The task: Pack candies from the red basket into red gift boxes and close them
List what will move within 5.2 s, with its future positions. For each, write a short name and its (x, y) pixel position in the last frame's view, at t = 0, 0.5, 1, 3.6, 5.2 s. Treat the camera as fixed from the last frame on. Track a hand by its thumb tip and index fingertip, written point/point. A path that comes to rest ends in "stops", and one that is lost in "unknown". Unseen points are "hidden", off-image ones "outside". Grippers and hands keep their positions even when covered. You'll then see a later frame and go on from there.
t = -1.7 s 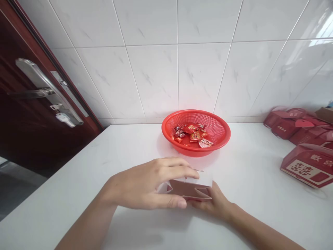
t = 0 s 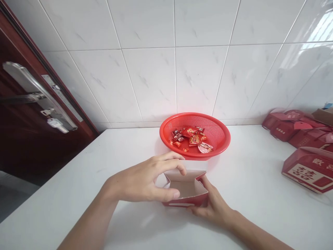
left hand: (180, 196)/(185, 181) (183, 183)/(188, 171) (183, 174)/(190, 152) unknown
right hand: (189, 209)/(187, 179) (188, 205)/(188, 172) (189, 204)/(187, 174) (199, 180)/(188, 170) (198, 179)/(187, 170)

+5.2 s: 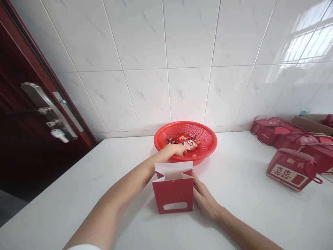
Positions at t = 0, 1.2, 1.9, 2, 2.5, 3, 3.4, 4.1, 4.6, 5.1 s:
right hand: (187, 181)/(179, 174) (176, 139)/(177, 138) (176, 140)/(178, 141) (176, 140)/(178, 141) (176, 140)/(178, 141) (176, 141)/(180, 143) (176, 142)/(179, 143) (194, 138)/(194, 139) (185, 152)/(181, 139) (182, 152)/(179, 144)

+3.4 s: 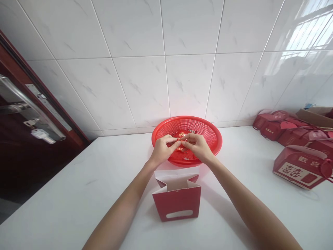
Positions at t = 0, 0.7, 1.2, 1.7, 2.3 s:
small red and gold candy: (180, 139) (172, 135) (172, 137) stops
left hand: (181, 141)/(183, 142) (172, 133)/(172, 136) stops
right hand: (178, 141)/(181, 142) (197, 135)/(196, 136) (186, 150)/(182, 136) (184, 150)/(180, 142) (186, 143)/(187, 139)

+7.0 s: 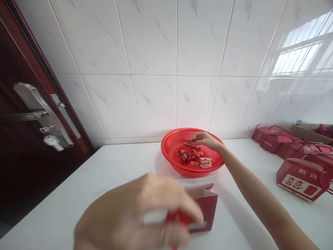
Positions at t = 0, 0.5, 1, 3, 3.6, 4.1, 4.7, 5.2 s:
small red and gold candy: (178, 219) (174, 143) hidden hidden hidden hidden hidden hidden
dark red candy with white label: (189, 144) (189, 143) (184, 148) (181, 145) (181, 145) (181, 147) (184, 149) (184, 149)
left hand: (188, 203)/(200, 198) (184, 147)/(179, 140) (190, 144)/(187, 143) (185, 142)/(179, 142) (185, 142)/(180, 143) (186, 144)/(181, 142) (189, 147)/(183, 139) (187, 146)/(184, 142)
right hand: (192, 144)/(195, 141) (191, 139)/(191, 137) (186, 146)/(183, 138) (204, 168)/(190, 162) (203, 146)/(201, 149) (204, 141)/(206, 144) (195, 141)/(195, 144) (203, 168)/(189, 164)

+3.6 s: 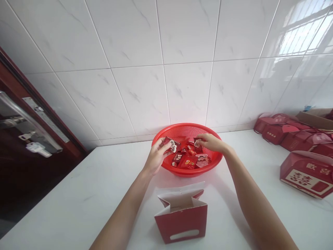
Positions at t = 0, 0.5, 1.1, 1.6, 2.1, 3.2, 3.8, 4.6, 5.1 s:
open red gift box: (182, 218) (182, 218) (182, 218) (182, 218) (182, 218) (182, 218) (182, 218) (182, 218) (175, 223)
dark red wrapped candy: (198, 144) (200, 142) (190, 145) (191, 145) hidden hidden hidden hidden hidden
large red snack packet: hidden hidden hidden hidden hidden (196, 146) (201, 152) (164, 138) (164, 155)
left hand: (174, 142)/(170, 142) (175, 144)/(172, 141) (179, 147)/(174, 138) (177, 146)/(175, 141) (175, 145)/(174, 139) (185, 146)/(187, 148) (188, 150)/(188, 160) (144, 140)/(135, 167) (141, 153)/(139, 176)
right hand: (198, 143)/(195, 147) (198, 138)/(200, 141) (185, 140)/(186, 143) (198, 167)/(183, 163) (190, 165)/(183, 162) (195, 139)/(199, 144) (201, 153)/(195, 144) (207, 154)/(202, 149) (197, 199)/(183, 203)

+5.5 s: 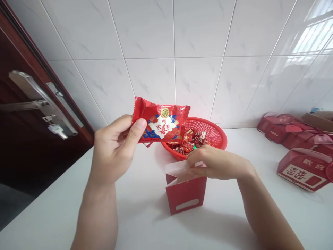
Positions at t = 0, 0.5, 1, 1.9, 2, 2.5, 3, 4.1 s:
open red gift box: (186, 189) (186, 187) (191, 184) stops
dark red candy with white label: hidden hidden hidden hidden hidden hidden (160, 124) (171, 137)
large red snack packet: (161, 124) (168, 125) (175, 126) (190, 124) (188, 124) (191, 122) (210, 114) (206, 125)
left hand: (144, 120)/(141, 141) (152, 124)/(145, 142) (159, 124)/(149, 141) (173, 123)/(179, 118) (173, 124)/(178, 118) (170, 122)/(174, 117) (164, 124)/(160, 112) (175, 140)/(181, 130)
right hand: (192, 171)/(197, 178) (193, 192)/(191, 174) (192, 157)/(198, 161) (196, 125)/(192, 120) (195, 125)/(191, 120) (198, 123)/(194, 116) (217, 114)/(213, 107) (212, 124)/(210, 121)

